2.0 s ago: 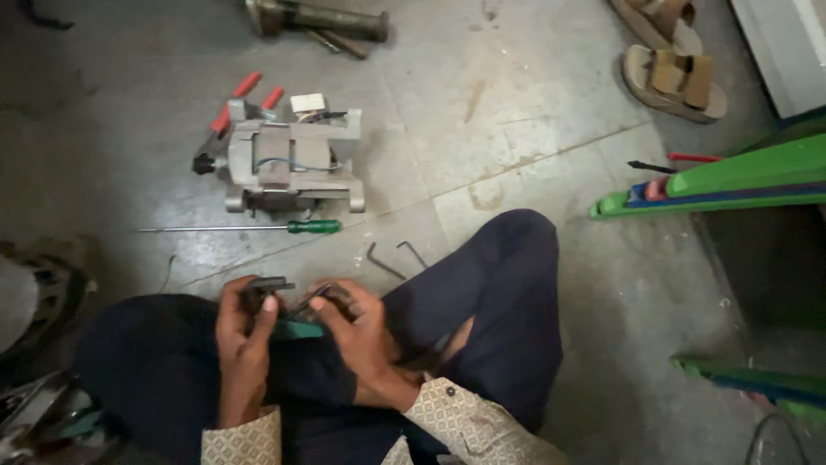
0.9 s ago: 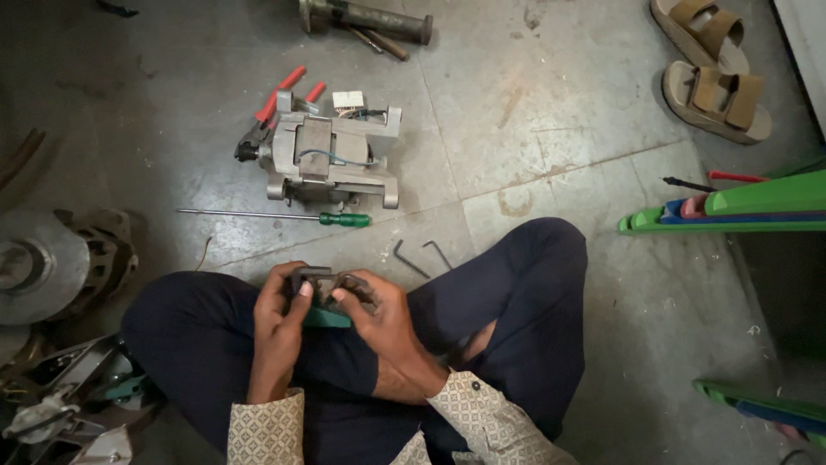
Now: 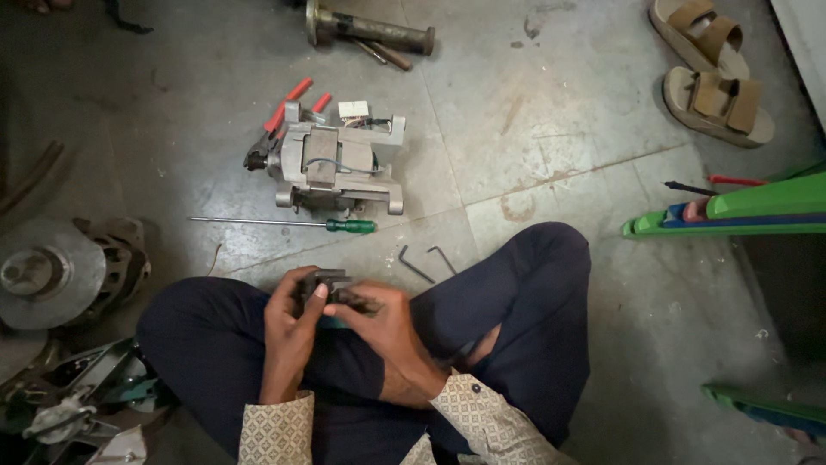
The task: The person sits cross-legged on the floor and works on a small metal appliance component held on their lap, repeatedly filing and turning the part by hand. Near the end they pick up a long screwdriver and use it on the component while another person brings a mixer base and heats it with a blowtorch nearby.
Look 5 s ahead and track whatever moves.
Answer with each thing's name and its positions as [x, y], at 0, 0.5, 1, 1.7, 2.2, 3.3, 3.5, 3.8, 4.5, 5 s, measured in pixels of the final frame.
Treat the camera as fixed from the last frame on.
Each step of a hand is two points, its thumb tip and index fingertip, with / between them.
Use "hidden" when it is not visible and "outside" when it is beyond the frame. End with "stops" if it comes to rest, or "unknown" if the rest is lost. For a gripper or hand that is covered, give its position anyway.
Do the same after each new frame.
long black hex key: [351, 300] hidden hidden hidden hidden hidden hidden hidden hidden [352, 324]
left hand: [323, 288]/[322, 275] [324, 279]/[324, 265] [328, 279]/[329, 269] [337, 283]/[333, 270] [338, 283]/[331, 270] [336, 278]/[329, 270] [336, 277]/[328, 268] [332, 275]/[323, 267] [328, 273]/[320, 265] [320, 274]/[312, 265]
right hand: [334, 309]/[339, 302] [340, 286]/[338, 283] [343, 282]/[343, 277] [349, 275]/[347, 274] [350, 281]/[348, 280] [347, 287]/[343, 280] [346, 286]/[343, 282] [349, 294]/[347, 287] [374, 272]/[359, 276] [358, 329]/[348, 322]

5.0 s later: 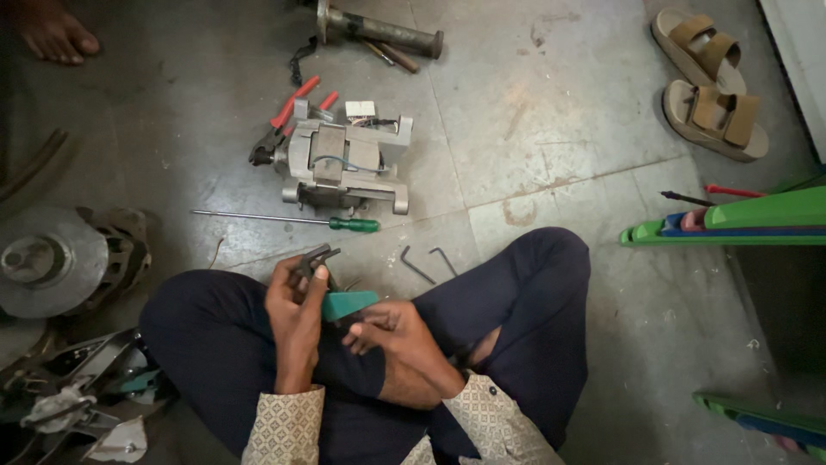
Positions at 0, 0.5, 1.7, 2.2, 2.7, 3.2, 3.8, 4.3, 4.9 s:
hex key set in green holder: [337, 289] [346, 306] [364, 316] [369, 324] [372, 316] [358, 327] [364, 326] [366, 324] [371, 321]
long black hex key: [351, 323] [390, 305] [395, 305] [401, 309] [401, 309] [402, 309] [389, 310] [387, 304] [387, 296]
left hand: [322, 271]/[314, 262] [333, 299]/[330, 288] [349, 295]/[362, 282] [354, 295]/[366, 282] [351, 280]/[361, 270] [324, 293]/[340, 290] [330, 293]/[342, 292] [337, 290]/[345, 287] [344, 282]/[349, 280]
right hand: [357, 328]/[348, 320] [382, 318]/[373, 294] [392, 297]/[390, 291] [400, 304]/[399, 295] [391, 271]/[384, 273] [425, 300]/[430, 299] [407, 309]/[416, 307] [401, 300]/[410, 299] [393, 295]/[404, 292]

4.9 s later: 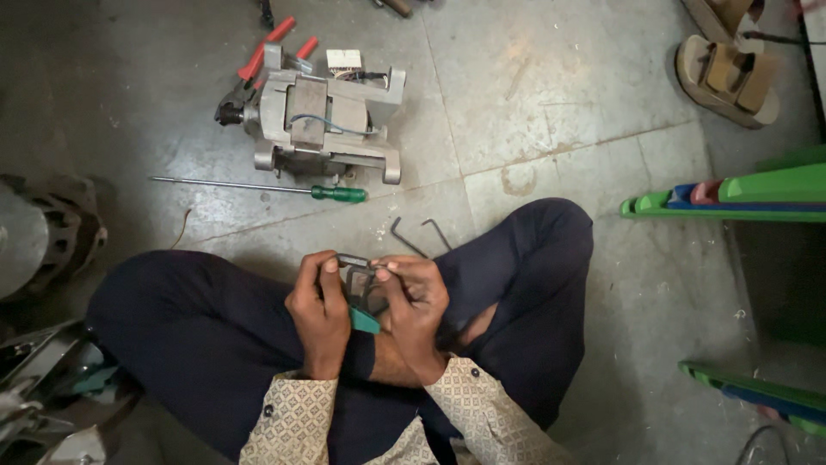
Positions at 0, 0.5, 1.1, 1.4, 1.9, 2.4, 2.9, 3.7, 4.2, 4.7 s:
hex key set in green holder: [360, 301] [362, 298] [366, 293] [365, 290] [364, 290] [357, 282] [349, 281] [370, 288] [367, 297] [367, 304]
medium black hex key: [405, 239] [405, 239] [405, 239] [405, 239] [405, 239] [405, 239] [407, 237] [435, 243] hidden hidden
long black hex key: [377, 274] hidden hidden hidden hidden hidden hidden hidden [411, 276] [409, 282]
left hand: [330, 260]/[335, 257] [332, 256]/[335, 253] [365, 256]/[349, 255] [362, 254]/[344, 259] [361, 256]/[343, 260] [353, 248]/[337, 256] [323, 247]/[325, 250] [371, 256]/[353, 255] [362, 273]/[339, 270] [364, 285]/[338, 280]
right hand: [383, 273]/[394, 270] [386, 269]/[397, 267] [381, 270]/[391, 241] [371, 270]/[367, 258] [368, 273]/[361, 272] [363, 279]/[359, 277] [410, 239]/[415, 232] [432, 238]/[428, 229] [400, 279]/[400, 281] [398, 286]/[400, 288]

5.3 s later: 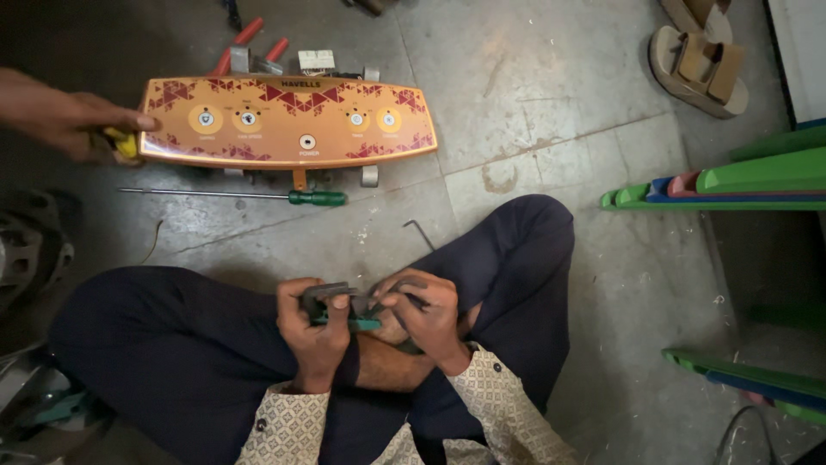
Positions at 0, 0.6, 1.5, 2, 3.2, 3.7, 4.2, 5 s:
long black hex key: [394, 292] [390, 303] [402, 278] [414, 266] [417, 280] [394, 303] [387, 297] [387, 295]
left hand: [342, 291]/[319, 286] [297, 292]/[321, 287] [329, 277]/[344, 274] [333, 279]/[347, 273] [289, 312]/[346, 266] [291, 351]/[350, 279] [289, 343]/[354, 286] [348, 296]/[356, 284]
right hand: [383, 293]/[386, 296] [376, 301]/[379, 300] [391, 282]/[414, 259] [447, 244]/[458, 242] [453, 263]/[464, 264] [386, 302]/[402, 298] [356, 297]/[371, 287] [356, 298]/[374, 271]

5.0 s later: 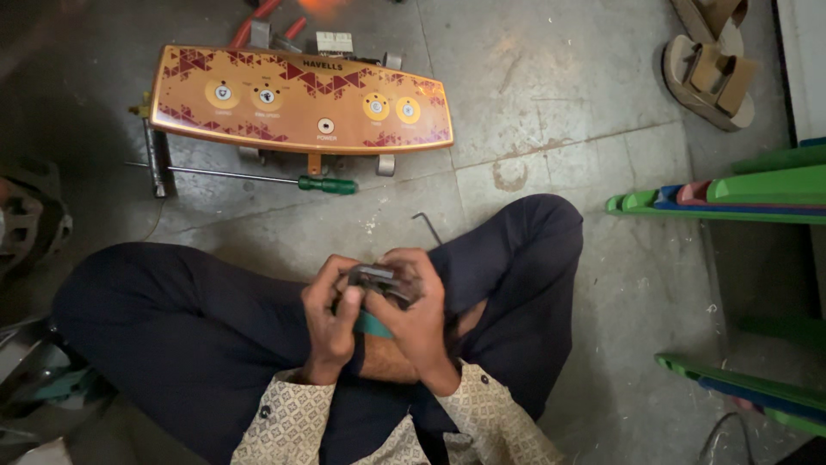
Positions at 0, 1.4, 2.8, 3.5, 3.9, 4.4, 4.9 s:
hex key set in green holder: [370, 304] [371, 295] [372, 295] [340, 280] [346, 285] stops
medium black hex key: hidden hidden hidden [395, 211] [394, 187] stops
long black hex key: [394, 287] [490, 223] [397, 267] [416, 199] [399, 225] [386, 268] [374, 264]
left hand: [357, 285]/[363, 274] [358, 261]/[359, 271] [358, 249]/[365, 259] [312, 240]/[326, 251] [314, 251]/[327, 255] stops
right hand: [363, 288]/[382, 261] [504, 222]/[499, 213] [384, 259]/[386, 259] [395, 193]/[403, 183] [402, 224]/[392, 208] [417, 238]/[401, 248] [390, 253]/[404, 231]

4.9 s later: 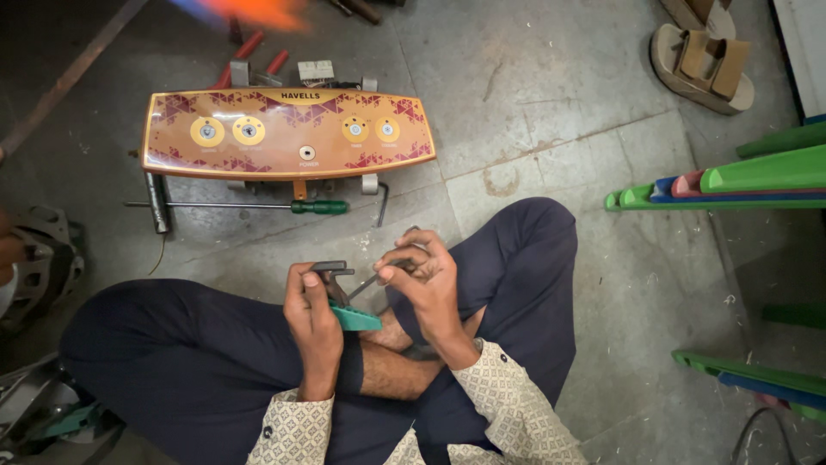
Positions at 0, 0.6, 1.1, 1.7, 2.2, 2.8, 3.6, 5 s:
hex key set in green holder: [346, 304] [347, 306] [349, 306] [362, 310] [359, 310] [357, 310] [345, 305] [347, 308]
long black hex key: [370, 280] [366, 290] [374, 291] [385, 279] [382, 279] [390, 282] [396, 275] [369, 281]
left hand: [311, 272]/[327, 276] [301, 282]/[331, 272] [299, 289]/[337, 274] [336, 275]/[338, 273] [325, 274]/[335, 279] [331, 275]/[330, 273] [308, 275]/[320, 274] [312, 275]/[320, 275]
right hand: [386, 269]/[398, 246] [377, 275]/[380, 268] [385, 262]/[382, 260] [363, 283]/[359, 281] [364, 272]/[369, 295] [349, 293]/[354, 286] [384, 266]/[361, 265] [362, 289]/[358, 286]

